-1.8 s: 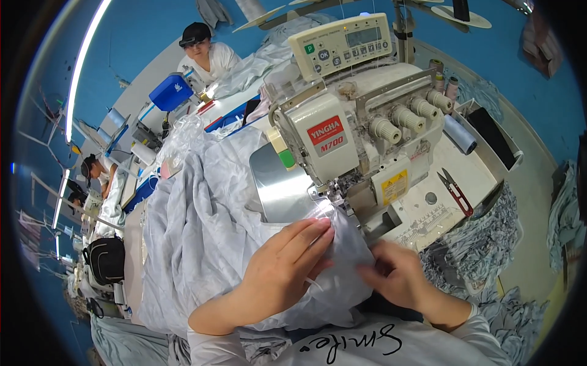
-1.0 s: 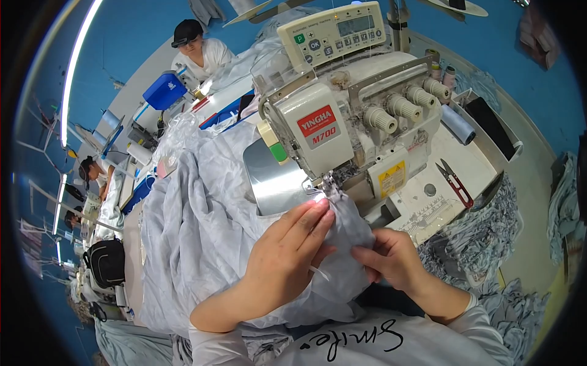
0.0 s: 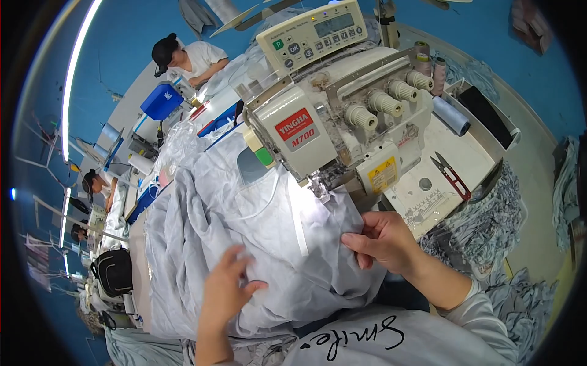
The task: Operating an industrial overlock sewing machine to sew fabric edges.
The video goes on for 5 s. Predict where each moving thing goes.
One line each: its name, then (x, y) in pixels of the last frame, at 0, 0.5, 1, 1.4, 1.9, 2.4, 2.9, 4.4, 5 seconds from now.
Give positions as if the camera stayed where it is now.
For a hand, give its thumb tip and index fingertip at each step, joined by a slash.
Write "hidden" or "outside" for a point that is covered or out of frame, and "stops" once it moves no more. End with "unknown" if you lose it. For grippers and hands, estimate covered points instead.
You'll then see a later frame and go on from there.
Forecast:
light gray fabric sheet with white straps: (257, 242) (259, 249) (266, 253) (268, 250) (221, 303) (228, 313) (166, 356) (277, 244) (269, 254)
left hand: (259, 279)/(248, 259) (208, 296)/(201, 303) (177, 258)/(173, 258) (182, 221)/(179, 222) (242, 353)/(220, 349) (248, 342)/(251, 335) unknown
right hand: (346, 237)/(352, 245) (344, 234)/(350, 241) (345, 263)/(346, 261) (296, 333)/(305, 329) (162, 326)/(176, 344) (135, 282)/(154, 289) (186, 305)/(183, 277) (352, 229)/(358, 231) (345, 231)/(349, 237)

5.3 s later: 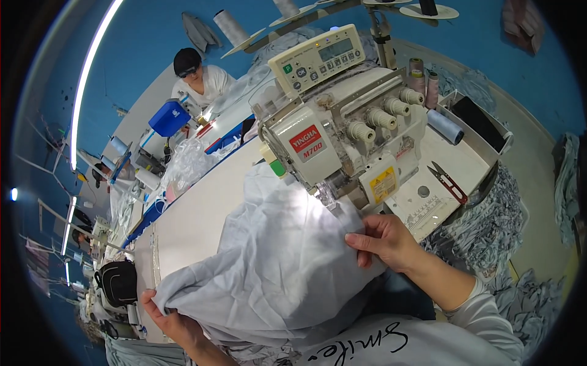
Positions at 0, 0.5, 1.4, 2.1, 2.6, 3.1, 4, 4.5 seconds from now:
light gray fabric sheet with white straps: (271, 261) (258, 253) (266, 241) (252, 254) (267, 253) (261, 252) (239, 235) (267, 248)
left hand: (170, 299)/(150, 286) (137, 250)/(120, 232) (183, 226)/(178, 205) (111, 219)/(111, 212) (256, 286)/(250, 272) (152, 226)/(151, 221) (115, 137)/(112, 137) (195, 262)/(197, 255)

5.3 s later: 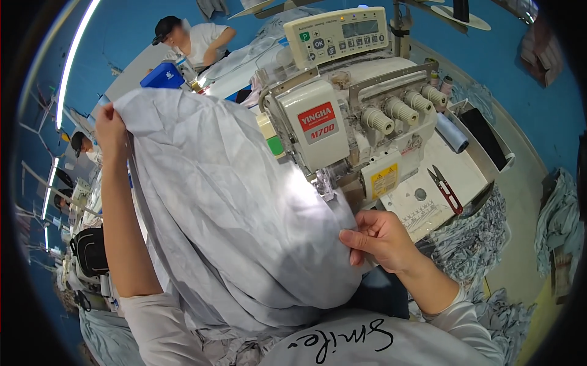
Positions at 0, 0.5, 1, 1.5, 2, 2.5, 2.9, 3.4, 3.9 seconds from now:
light gray fabric sheet with white straps: (238, 215) (258, 217) (263, 224) (246, 210) (236, 195) (233, 199) (237, 195) (239, 201) (213, 196)
left hand: (117, 107)/(117, 103) (226, 248)/(222, 244) (168, 169)/(167, 169) (138, 108)/(138, 108) (139, 79)/(136, 75) (323, 246)/(339, 225) (321, 251)/(336, 237) (321, 250)/(327, 235) (301, 196)/(306, 187)
right hand: (344, 235)/(348, 240) (346, 231)/(353, 238) (346, 230)/(352, 236) (348, 232)/(358, 236) (345, 234)/(345, 234) (351, 228)/(350, 231) (359, 235)/(366, 228) (346, 239)/(342, 217) (290, 293)/(289, 281)

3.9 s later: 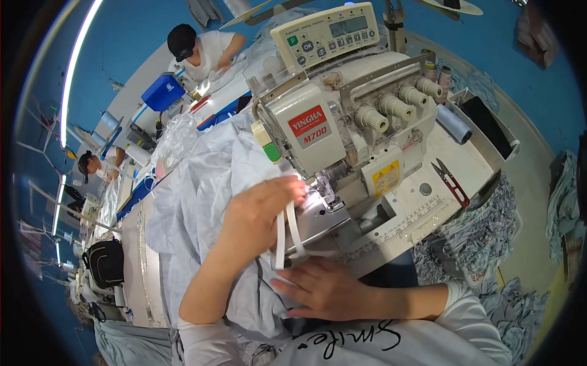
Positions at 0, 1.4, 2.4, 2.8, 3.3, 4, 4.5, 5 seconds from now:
light gray fabric sheet with white straps: (209, 210) (216, 233) (224, 237) (226, 236) (224, 234) (252, 248) (251, 258) (249, 257)
left hand: (297, 203)/(300, 194) (281, 254)/(299, 228) (304, 251)/(327, 218) (302, 253)/(327, 222) (294, 245)/(319, 213) (240, 287)/(228, 279) (161, 325)/(136, 301) (128, 274)/(122, 270)
right hand: (295, 300)/(293, 288) (329, 299)/(335, 289) (354, 249)/(354, 251) (354, 249)/(354, 252) (354, 246)/(353, 248) (345, 236)/(349, 242) stops

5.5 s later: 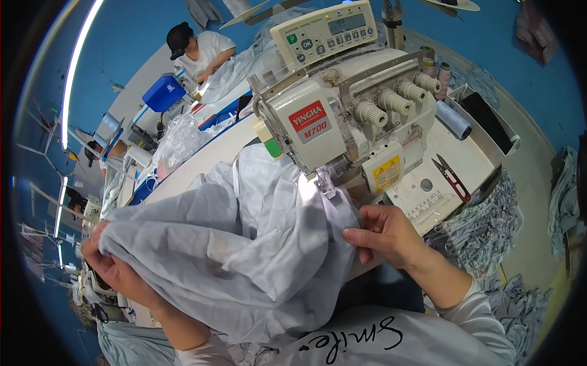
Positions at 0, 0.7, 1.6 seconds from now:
light gray fabric sheet with white straps: (248, 247) (235, 258) (220, 296)
left hand: (111, 236)/(104, 232) (137, 159)/(132, 155) (283, 342)/(282, 336)
right hand: (346, 234)/(352, 235) (301, 333)/(299, 329) (119, 233)/(136, 277)

